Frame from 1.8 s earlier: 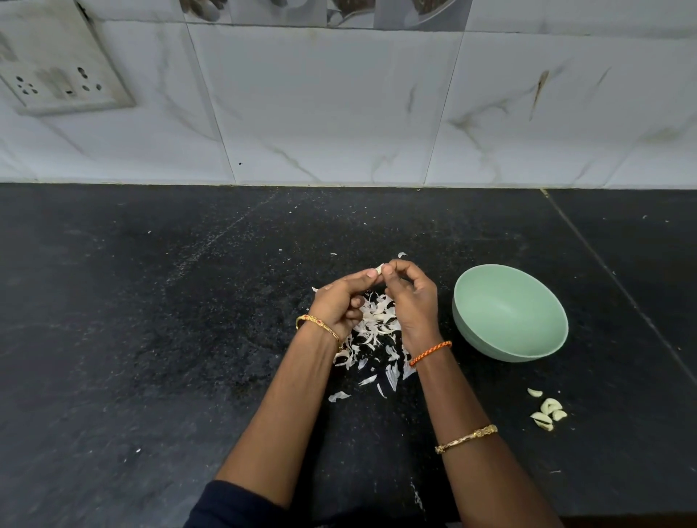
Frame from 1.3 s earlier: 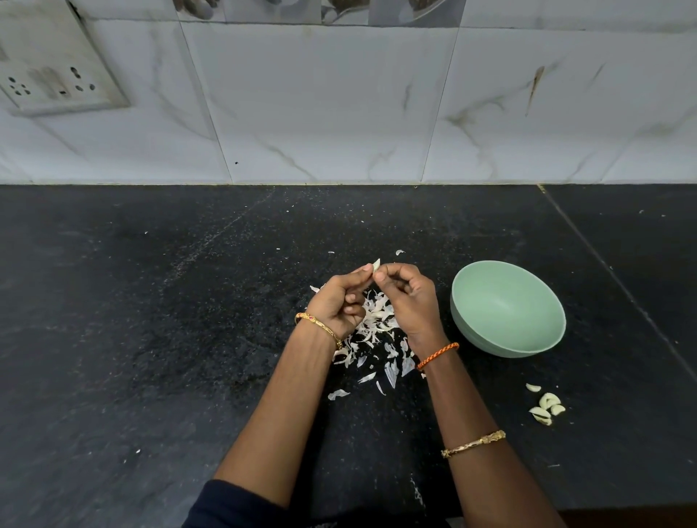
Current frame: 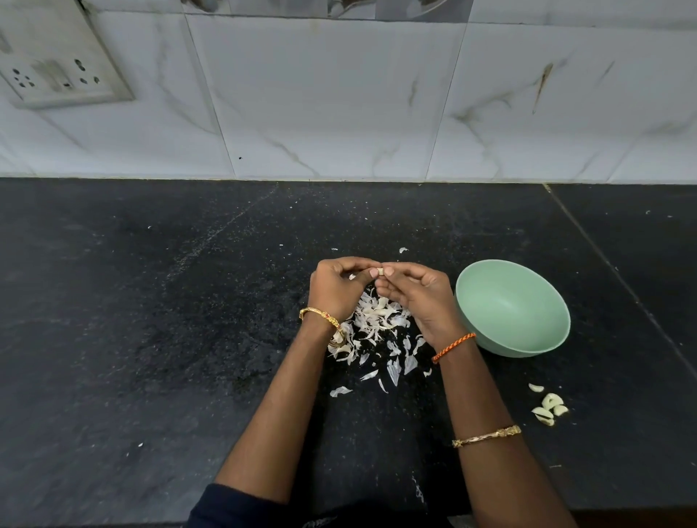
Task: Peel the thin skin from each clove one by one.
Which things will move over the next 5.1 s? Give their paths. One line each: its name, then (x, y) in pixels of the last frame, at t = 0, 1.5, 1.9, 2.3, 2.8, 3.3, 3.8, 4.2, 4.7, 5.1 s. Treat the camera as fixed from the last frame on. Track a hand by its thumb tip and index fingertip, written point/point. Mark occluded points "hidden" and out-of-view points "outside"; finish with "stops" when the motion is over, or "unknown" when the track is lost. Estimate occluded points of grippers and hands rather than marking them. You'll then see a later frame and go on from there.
garlic clove: (380, 271) (373, 301) (355, 319) (414, 367) (558, 421) (560, 413) stops
left hand: (375, 272)/(380, 261) (370, 303)/(373, 307) (353, 320)/(353, 317) (413, 369)/(412, 364) (504, 409)/(516, 416) (539, 423)/(517, 372) (499, 370)/(490, 378) (337, 300)/(338, 300) (329, 303)/(337, 299) (328, 298)/(334, 299)
right hand: (385, 271)/(380, 267) (375, 286)/(371, 314) (356, 328)/(349, 325) (418, 374)/(416, 367) (564, 426)/(564, 424) (586, 415)/(579, 409) (557, 382)/(545, 369) (365, 301)/(359, 301) (355, 301)/(345, 302) (349, 293)/(346, 298)

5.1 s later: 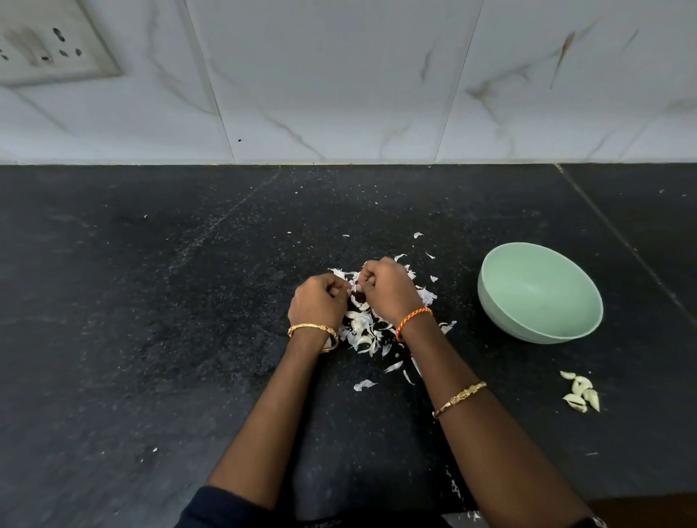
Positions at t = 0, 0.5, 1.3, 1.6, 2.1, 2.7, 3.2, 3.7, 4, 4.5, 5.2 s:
small garlic clove: hidden hidden hidden hidden (388, 312) (397, 292) (389, 289) (394, 281) (396, 279) (404, 268) (398, 277)
left hand: (343, 288)/(350, 288) (344, 277)/(353, 275) (404, 312)/(394, 298) (395, 305)/(394, 301) (376, 291)/(381, 291) (393, 293)/(395, 292) (390, 293)/(392, 303) (391, 280)/(394, 282) (391, 276)/(391, 280) (405, 268)/(402, 272) (393, 268)/(383, 280)
right hand: (365, 281)/(362, 286) (384, 262)/(384, 258) (440, 309)/(431, 306) (408, 309)/(405, 311) (394, 313)/(406, 315) (401, 295)/(397, 294) (389, 290)/(385, 282) (397, 285)/(394, 277) (395, 283)/(396, 275) (406, 270)/(402, 266) (397, 281)/(395, 273)

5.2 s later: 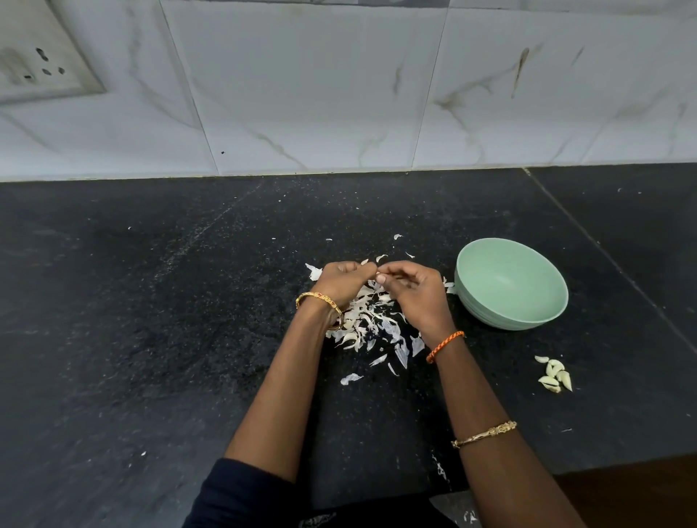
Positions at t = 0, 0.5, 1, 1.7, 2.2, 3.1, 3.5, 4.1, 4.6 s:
small garlic clove: (379, 274) (393, 262) (389, 267) (388, 272) (387, 276) (385, 268) (388, 276) (384, 270) (397, 259)
left hand: (374, 266)/(364, 277) (367, 270)/(358, 277) (386, 268)/(388, 265) (384, 276)/(378, 274) (386, 278)/(377, 276) (387, 267)/(382, 268) (364, 260)/(363, 264) (370, 257)/(370, 263) (383, 264)/(378, 265)
right hand: (378, 278)/(376, 270) (392, 266)/(387, 258) (390, 269)/(388, 264) (389, 272)/(385, 271) (387, 281)/(381, 274) (394, 263)/(378, 260) (389, 281)/(382, 272) (388, 275)/(380, 265) (398, 259)/(390, 256)

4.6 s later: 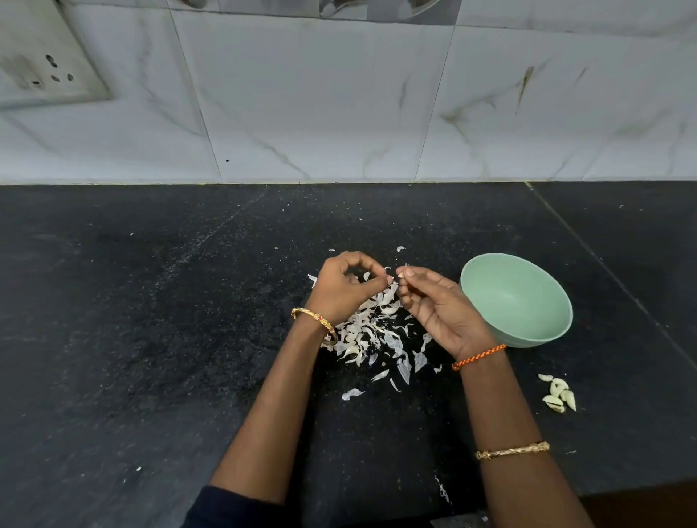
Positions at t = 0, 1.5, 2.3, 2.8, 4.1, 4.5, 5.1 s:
small garlic clove: (401, 273) (386, 286) (378, 298) (379, 297) (387, 289) (386, 292) (381, 290)
left hand: (387, 278)/(382, 279) (381, 284)/(384, 271) (376, 291)/(371, 299) (376, 289)/(358, 303) (390, 286)/(386, 284) (383, 287)/(383, 289) (378, 283)/(372, 296)
right hand: (402, 274)/(394, 270) (385, 289)/(385, 279) (381, 301)/(377, 296) (377, 304)/(377, 293) (392, 294)/(389, 279) (387, 298)/(386, 284) (384, 293)/(382, 279)

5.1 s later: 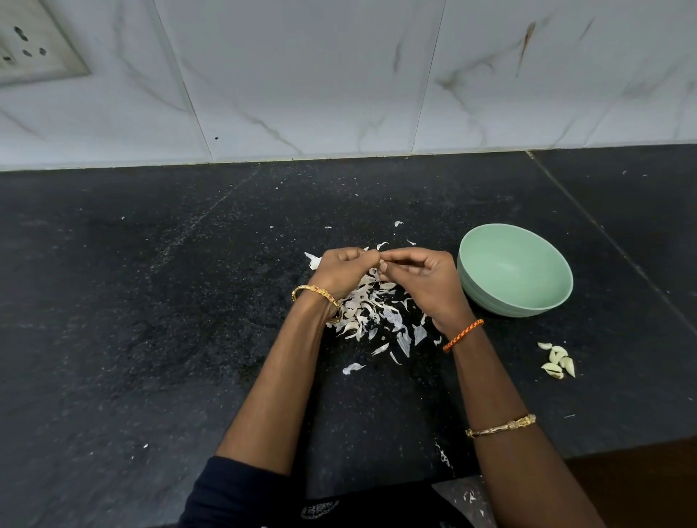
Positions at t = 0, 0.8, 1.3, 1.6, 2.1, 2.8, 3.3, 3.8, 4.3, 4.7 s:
small garlic clove: (379, 265) (379, 271) (399, 248) (398, 250) (391, 255) (397, 257) (393, 256) (390, 258) (387, 257) (394, 260)
left hand: (376, 257)/(370, 271) (375, 261)/(370, 273) (379, 259)/(378, 272) (368, 247)/(379, 261) (393, 253)/(392, 248) (395, 255)/(391, 248) (389, 258)/(386, 247) (389, 258)/(388, 253) (387, 261)/(389, 257) (393, 265)/(396, 258)
right hand: (381, 267)/(379, 254) (380, 273)/(376, 262) (400, 252)/(400, 241) (401, 255)/(398, 244) (390, 255)/(409, 238) (406, 253)/(433, 231) (401, 257)/(422, 230) (399, 261)/(412, 239) (395, 263)/(414, 242) (410, 254)/(409, 243)

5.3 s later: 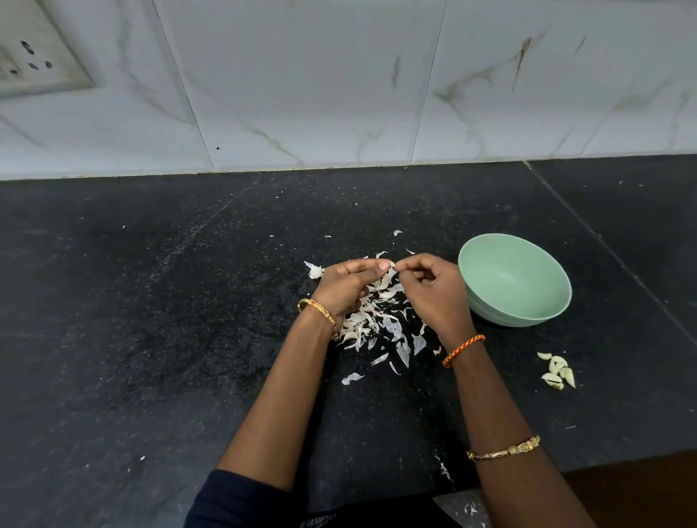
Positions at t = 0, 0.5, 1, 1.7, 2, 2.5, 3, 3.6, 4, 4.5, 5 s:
small garlic clove: (391, 265) (386, 274) (386, 276) (389, 265) (390, 265) (395, 264) (394, 269) (394, 271) (398, 268) (399, 278) (399, 279)
left hand: (389, 267)/(388, 266) (386, 271)/(384, 276) (384, 277)/(387, 274) (385, 266)/(388, 263) (386, 261)/(388, 263) (393, 265)/(393, 264) (391, 269)/(391, 269) (387, 267)/(386, 272) (382, 263)/(379, 276) (395, 280)/(397, 281) (400, 281)/(398, 282)
right hand: (403, 270)/(394, 268) (385, 278)/(391, 282) (397, 273)/(396, 280) (391, 273)/(391, 265) (393, 272)/(390, 261) (398, 269)/(397, 258) (398, 274)/(395, 264) (397, 275)/(393, 265) (401, 272)/(396, 259) (399, 282)/(397, 272) (400, 279)/(398, 269)

